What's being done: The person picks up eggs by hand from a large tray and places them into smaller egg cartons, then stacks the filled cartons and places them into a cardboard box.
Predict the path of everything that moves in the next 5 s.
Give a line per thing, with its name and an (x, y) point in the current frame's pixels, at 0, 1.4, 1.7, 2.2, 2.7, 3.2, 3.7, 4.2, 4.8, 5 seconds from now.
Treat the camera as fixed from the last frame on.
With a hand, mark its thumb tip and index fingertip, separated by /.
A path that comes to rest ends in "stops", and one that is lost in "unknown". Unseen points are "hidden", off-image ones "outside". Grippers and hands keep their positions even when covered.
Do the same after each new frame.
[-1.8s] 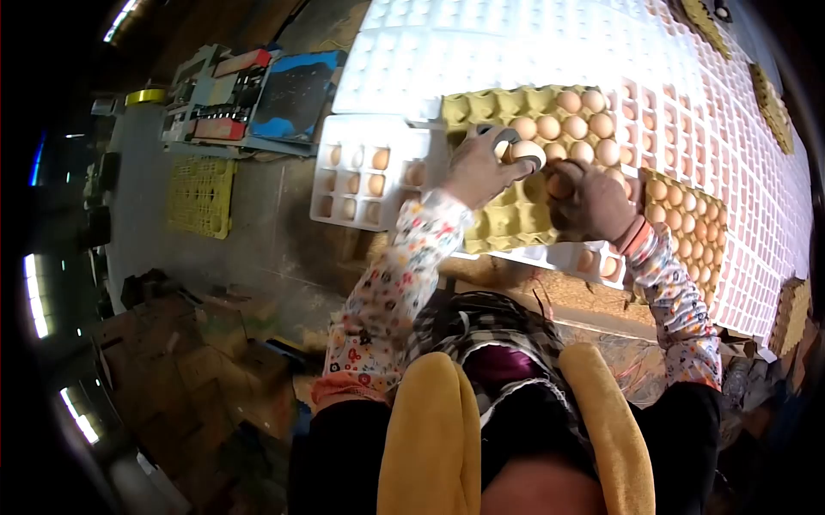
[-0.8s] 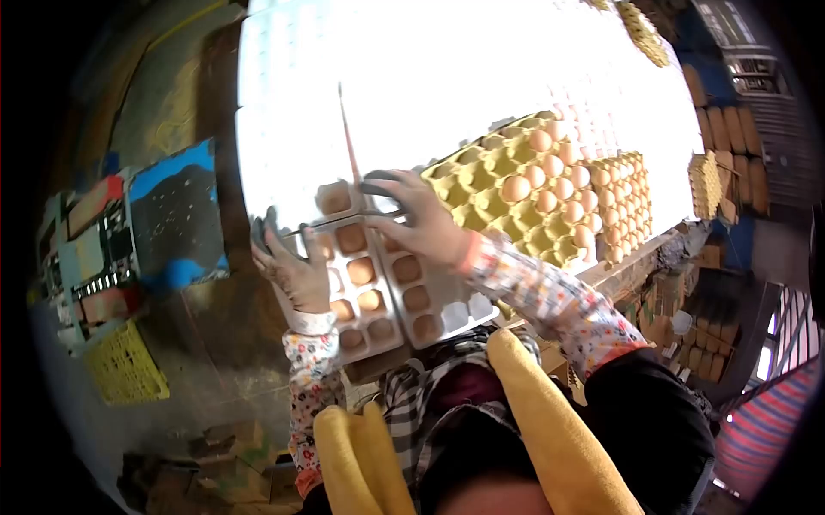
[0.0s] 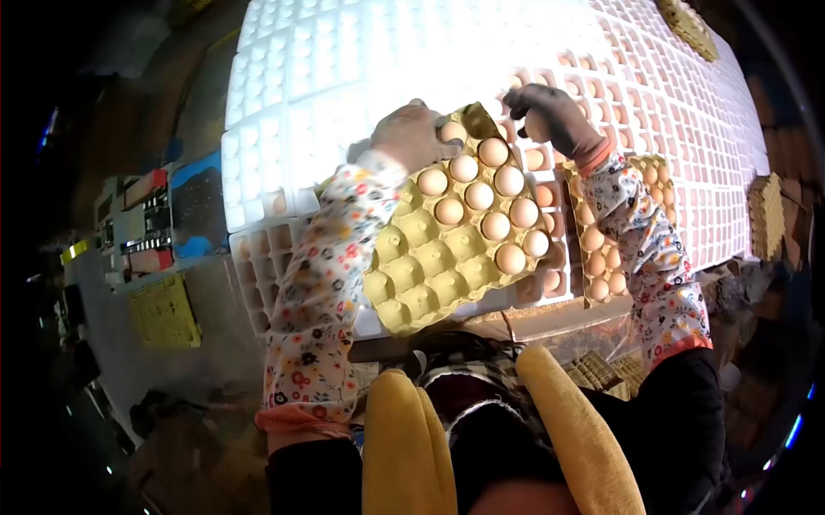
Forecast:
left hand: (453, 148)/(439, 125) (236, 200)/(227, 180) (255, 179)/(237, 166) (434, 226)/(434, 184) (485, 197)/(470, 172) (494, 237)/(493, 198) (311, 258)/(281, 223) (295, 126)/(292, 113) (525, 280)/(524, 252) (474, 225)/(465, 197)
right hand: (520, 93)/(504, 93) (252, 188)/(261, 166) (259, 148)/(257, 140) (517, 194)/(509, 154) (539, 220)/(527, 193) (557, 252)/(541, 221) (398, 215)/(389, 194) (328, 127)/(327, 112) (617, 194)/(601, 172) (579, 205)/(579, 183)

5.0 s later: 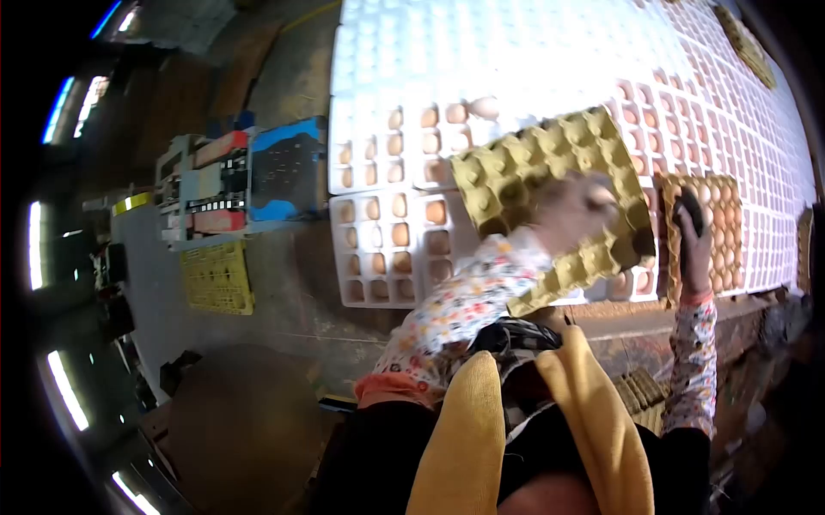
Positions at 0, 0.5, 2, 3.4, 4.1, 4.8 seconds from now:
yellow-green pulp egg tray: (554, 206) (589, 206) (745, 235) stops
left hand: (612, 213)/(601, 188) (395, 119)/(382, 106) (602, 231)/(591, 202) (500, 110)/(490, 82) (510, 94)/(509, 101) (432, 104)/(430, 96)
right hand: (684, 209)/(682, 191) (686, 240)/(682, 233) (659, 216)/(650, 191) (600, 124)/(593, 112) (599, 162)/(588, 128) (549, 101)/(546, 88)

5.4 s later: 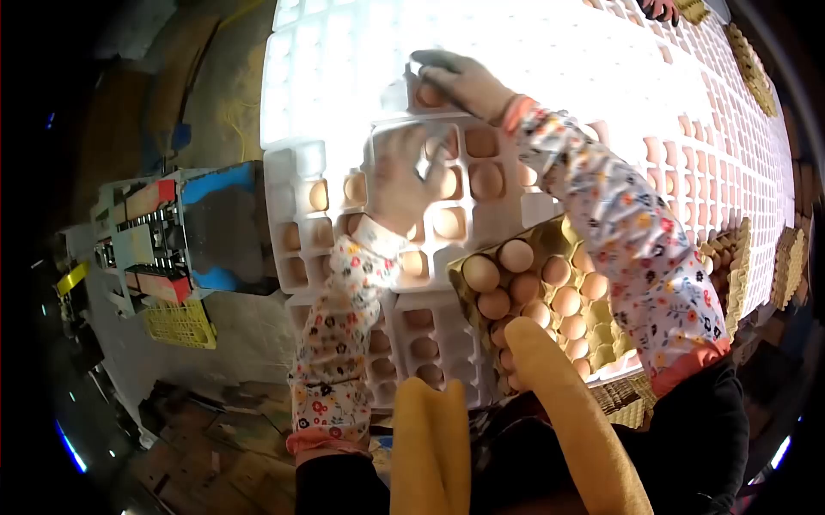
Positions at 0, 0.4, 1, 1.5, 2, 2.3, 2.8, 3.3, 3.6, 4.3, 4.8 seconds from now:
cracked brown egg: hidden (494, 305) (494, 305) (488, 321) (480, 289) (519, 246) (514, 258) stops
handful of three brown eggs: hidden hidden hidden hidden (590, 391) (592, 367) (630, 375) (611, 406) (579, 419) (604, 424) (625, 424)
handful of pale brown eggs: hidden hidden hidden hidden hidden hidden hidden hidden (466, 384) (529, 347) (560, 363)
left hand: (448, 157)/(443, 127) (520, 229)/(515, 192) (473, 301)/(467, 281) (486, 350)/(472, 317) (476, 315)/(473, 287) (523, 269)/(512, 231) (508, 350)/(495, 319) (537, 336)/(529, 311) (460, 371)/(503, 353) (532, 344)/(548, 316) (571, 343)/(584, 342)
right hand: (423, 71)/(416, 61) (630, 269)/(628, 232) (556, 293)/(550, 267) (535, 309)/(522, 276) (585, 406)/(584, 374) (585, 379)/(591, 350) (624, 389)/(629, 358) (588, 426)/(634, 382) (578, 430)/(589, 397) (609, 426)/(612, 405) (624, 437)/(627, 403)

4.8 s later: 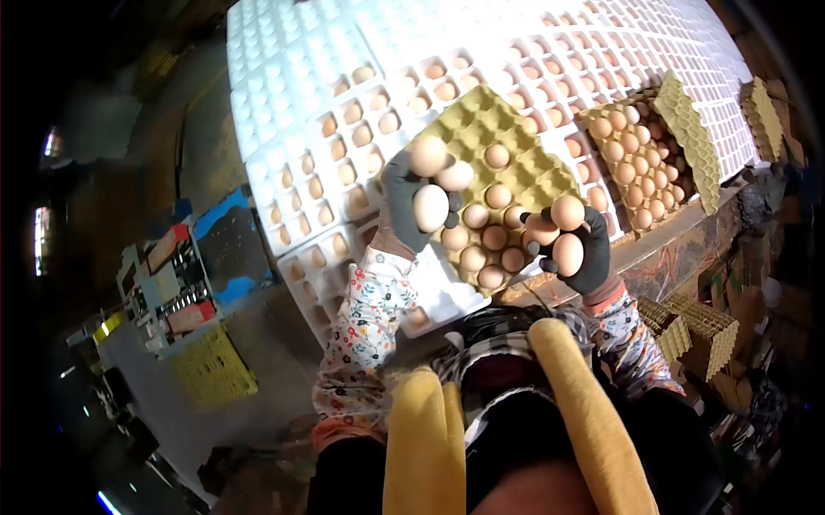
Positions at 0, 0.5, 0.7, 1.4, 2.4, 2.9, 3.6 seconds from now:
handful of three brown eggs: (559, 232) (335, 160) hidden hidden hidden hidden hidden
handful of pale brown eggs: (436, 179) (265, 177) hidden hidden hidden hidden hidden
left hand: (422, 151)/(454, 161) (272, 186)/(261, 181) (255, 175)/(246, 163) (261, 137)/(255, 128) (456, 231)/(437, 219) (468, 240)/(457, 217) (406, 106)/(410, 102)
right hand: (561, 241)/(551, 213) (326, 151)/(329, 147) (289, 159)/(277, 151) (260, 135)/(261, 131) (524, 164)/(512, 161) (538, 189)/(517, 187) (495, 112)/(478, 97)

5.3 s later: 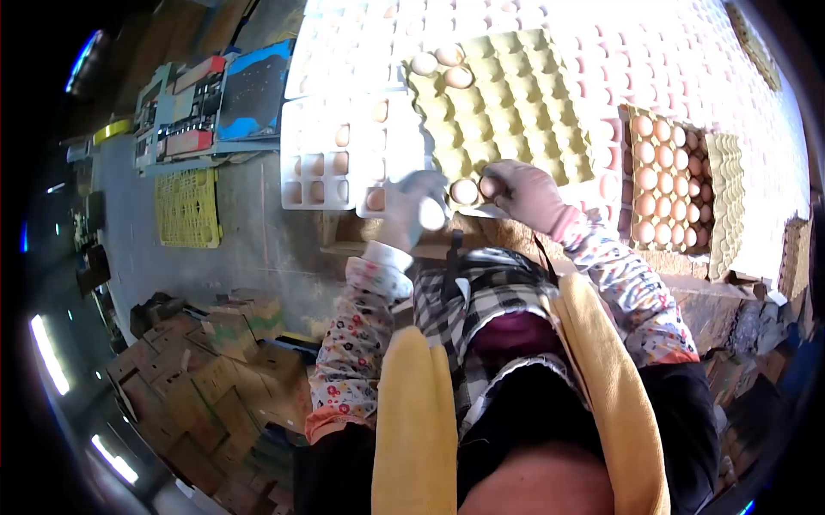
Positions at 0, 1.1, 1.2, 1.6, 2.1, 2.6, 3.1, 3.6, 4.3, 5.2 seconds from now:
yellow-green pulp egg tray: (726, 202) (726, 202) (726, 202) (726, 202) (726, 202) (726, 202) (721, 194) (761, 210) stops
yellow-green pulp egg tray: (500, 116) (470, 103) (493, 116) (536, 121) (777, 130) (757, 156) (757, 149) stops
cracked brown egg: (450, 54) (447, 53) (464, 66) (479, 43) hidden hidden hidden hidden hidden hidden
spotted brown egg: (459, 77) (457, 75) (472, 91) (477, 64) hidden hidden hidden hidden hidden hidden
left hand: (452, 193)/(449, 176) (407, 162)/(393, 133) (422, 141)/(392, 114) (444, 123)/(423, 100) (700, 210)/(704, 188) (521, 155)/(486, 138) (411, 109)/(388, 97) (651, 251)/(658, 224) (661, 195)/(660, 164) (545, 192)/(539, 176)
right hand: (492, 194)/(489, 170) (475, 75)/(488, 50) (543, 91)/(557, 92) (606, 102)/(601, 106) (787, 189)/(791, 176) (761, 210)/(761, 206) (729, 268)/(731, 258) (736, 247)/(735, 234) (674, 222)/(676, 202) (657, 190)/(648, 168)

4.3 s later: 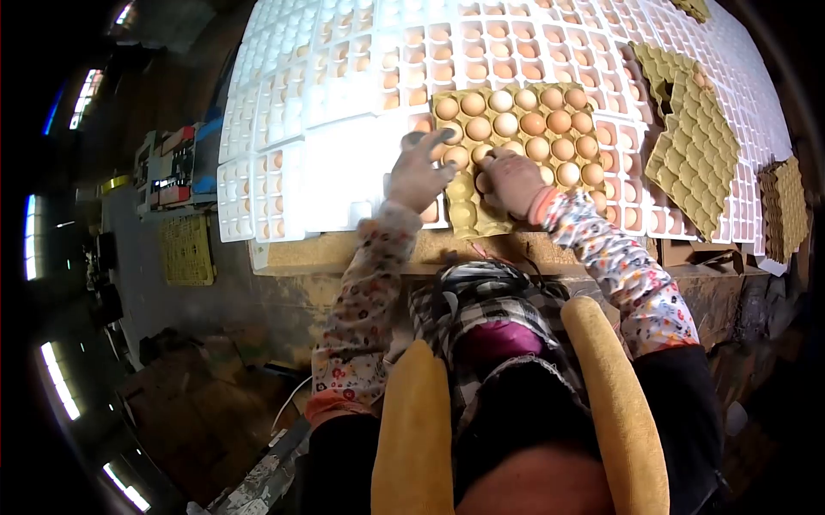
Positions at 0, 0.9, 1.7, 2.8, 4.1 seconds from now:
left hand: (449, 167)/(444, 137) (318, 200)/(325, 189) (437, 144)/(439, 119) (478, 76)/(485, 83) (363, 161)/(360, 142)
right hand: (489, 191)/(493, 169) (409, 163)/(413, 146) (469, 137)/(463, 108) (529, 99)/(510, 76) (375, 142)/(376, 120)

